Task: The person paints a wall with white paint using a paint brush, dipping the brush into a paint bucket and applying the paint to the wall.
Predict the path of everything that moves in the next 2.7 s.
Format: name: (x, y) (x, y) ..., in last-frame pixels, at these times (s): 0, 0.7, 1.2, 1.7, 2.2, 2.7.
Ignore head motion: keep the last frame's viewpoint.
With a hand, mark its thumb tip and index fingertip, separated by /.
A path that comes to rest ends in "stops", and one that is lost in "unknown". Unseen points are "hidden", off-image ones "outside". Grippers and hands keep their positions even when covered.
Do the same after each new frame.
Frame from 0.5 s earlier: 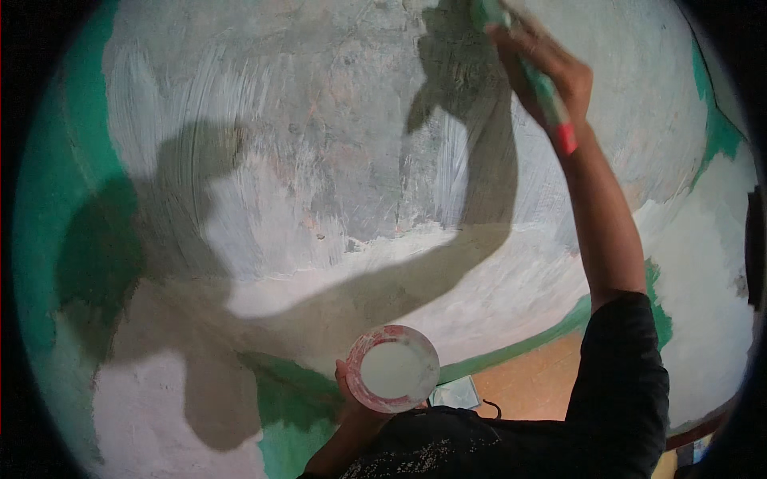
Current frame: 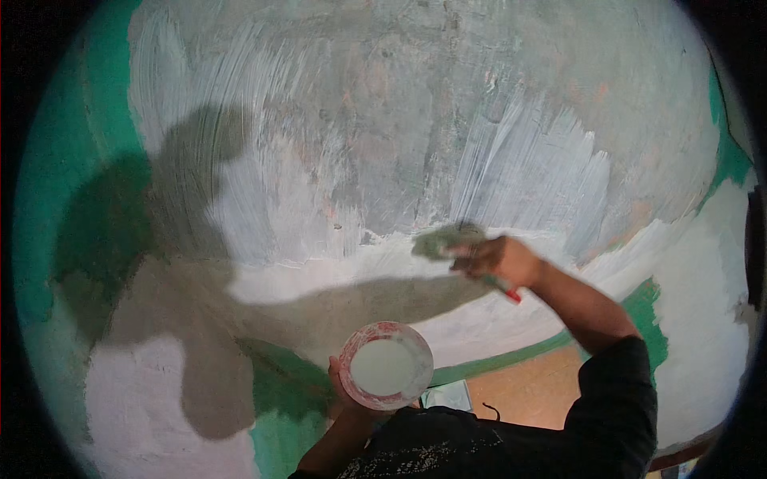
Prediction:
green paint brush with red-tipped handle: (477, 266) (477, 278) (593, 116) (483, 283) (480, 284) (510, 180)
small red paint bucket: (386, 365) (391, 365) (401, 364) (403, 366) (399, 369) (380, 369)
left hand: (323, 357)/(379, 333) (328, 358)/(383, 333) (342, 354)/(394, 332) (347, 354)/(397, 333) (343, 361)/(393, 337) (324, 361)/(370, 335)
right hand: (471, 272)/(460, 265) (478, 277)/(463, 267) (568, 112)/(567, 89) (483, 279)/(466, 274) (480, 285)/(469, 273) (495, 168)/(485, 161)

